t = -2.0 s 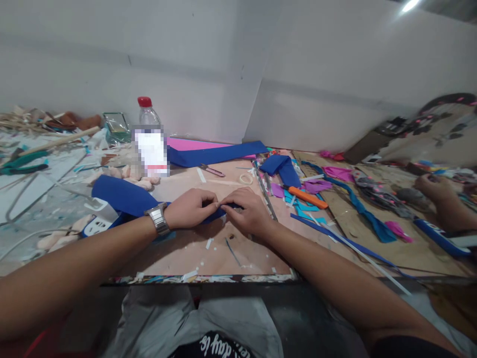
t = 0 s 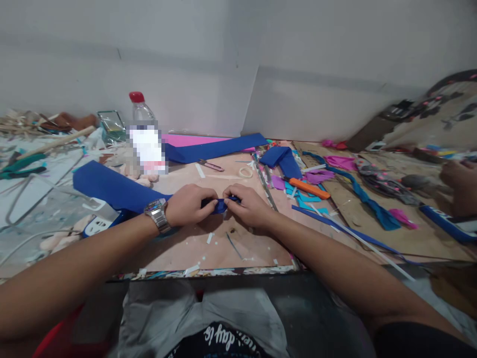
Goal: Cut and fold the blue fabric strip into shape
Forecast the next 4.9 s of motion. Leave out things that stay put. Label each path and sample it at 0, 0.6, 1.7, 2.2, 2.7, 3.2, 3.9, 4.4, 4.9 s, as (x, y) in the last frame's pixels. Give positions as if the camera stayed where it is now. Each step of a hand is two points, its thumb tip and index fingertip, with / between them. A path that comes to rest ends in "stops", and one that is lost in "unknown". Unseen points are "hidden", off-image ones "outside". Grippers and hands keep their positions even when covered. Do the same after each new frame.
long blue fabric strip: (139, 198) (145, 193) (125, 211) (120, 214) (122, 214) (125, 213) (129, 209) stops

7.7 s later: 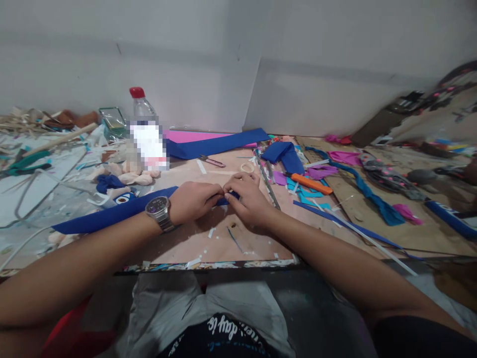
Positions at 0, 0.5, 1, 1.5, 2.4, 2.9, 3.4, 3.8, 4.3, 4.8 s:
left hand: (220, 197)/(220, 198) (219, 194)/(217, 198) (205, 189)/(205, 191) (215, 202)/(213, 207) (216, 208)/(213, 209) (216, 202)/(212, 209) (213, 203)/(212, 209) (216, 202)/(213, 204) (212, 202)/(214, 206) (204, 194)/(205, 197)
right hand: (226, 194)/(224, 197) (226, 193)/(225, 195) (227, 193)/(226, 195) (224, 198)/(223, 198) (221, 200)/(222, 201) (221, 201)/(221, 201) (221, 202)/(220, 202) (220, 202)/(222, 203) (221, 201)/(221, 202) (223, 196)/(224, 196)

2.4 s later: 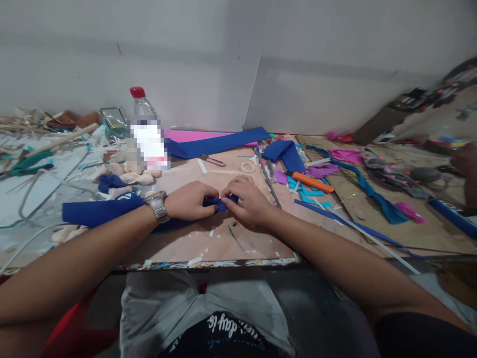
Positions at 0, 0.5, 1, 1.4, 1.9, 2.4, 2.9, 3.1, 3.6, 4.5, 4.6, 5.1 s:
left hand: (217, 207)/(214, 208) (217, 201)/(213, 208) (215, 202)/(214, 208) (217, 201)/(214, 203) (213, 201)/(215, 205) (206, 193)/(206, 196) (216, 199)/(213, 201) (217, 200)/(217, 206) (212, 199)/(215, 206) (220, 196)/(215, 204) stops

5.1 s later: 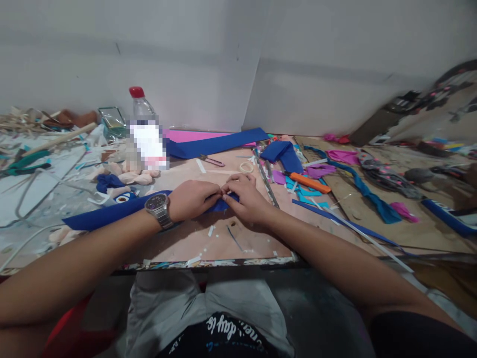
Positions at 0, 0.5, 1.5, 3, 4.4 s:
left hand: (220, 196)/(215, 201) (217, 201)/(218, 200) (220, 199)/(220, 202) (210, 200)/(209, 207) (219, 198)/(213, 205)

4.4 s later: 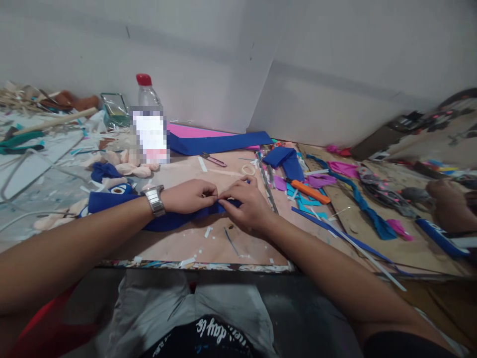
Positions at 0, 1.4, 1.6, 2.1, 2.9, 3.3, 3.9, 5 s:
long blue fabric strip: (132, 198) (137, 194) (138, 194) (132, 195) (169, 214) (211, 188) (210, 184) (218, 202)
left hand: (220, 198)/(212, 205) (221, 199)/(219, 200) (220, 199)/(219, 200) (219, 210)/(212, 211) (216, 202)/(206, 206) (198, 185)/(197, 188) (193, 181)/(192, 179) (221, 197)/(215, 200)
right hand: (221, 200)/(219, 201) (225, 196)/(223, 200) (225, 197)/(224, 201) (223, 201)/(223, 203) (229, 199)/(229, 201) (237, 186)/(238, 191) (240, 184)/(241, 188) (228, 196)/(226, 199)

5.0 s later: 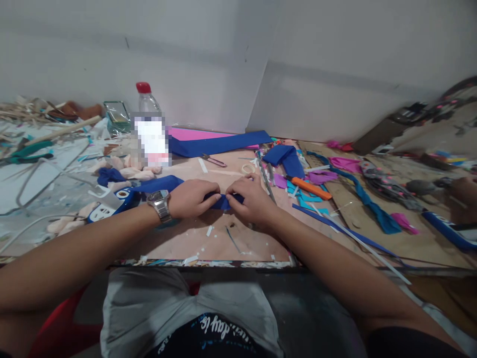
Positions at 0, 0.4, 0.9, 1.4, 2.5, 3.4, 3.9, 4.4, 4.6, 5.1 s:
long blue fabric strip: (218, 202) (219, 206) (218, 207) (215, 208) (213, 206) (220, 203) (220, 194) (214, 188) (215, 189) (217, 198)
left hand: (221, 196)/(216, 199) (221, 198)/(215, 204) (222, 201)/(218, 206) (221, 200)/(217, 206) (221, 195)/(214, 205) (221, 198)/(216, 202) (214, 194)/(214, 195) (202, 182)/(204, 183) (207, 186)/(207, 187) (208, 193)/(211, 198)
right hand: (228, 196)/(227, 199) (228, 198)/(227, 201) (224, 200)/(224, 201) (223, 200)/(222, 200) (223, 199)/(221, 199) (225, 198)/(223, 198) (232, 192)/(232, 192) (237, 186)/(237, 187) (235, 187)/(235, 188) (232, 193)/(231, 194)

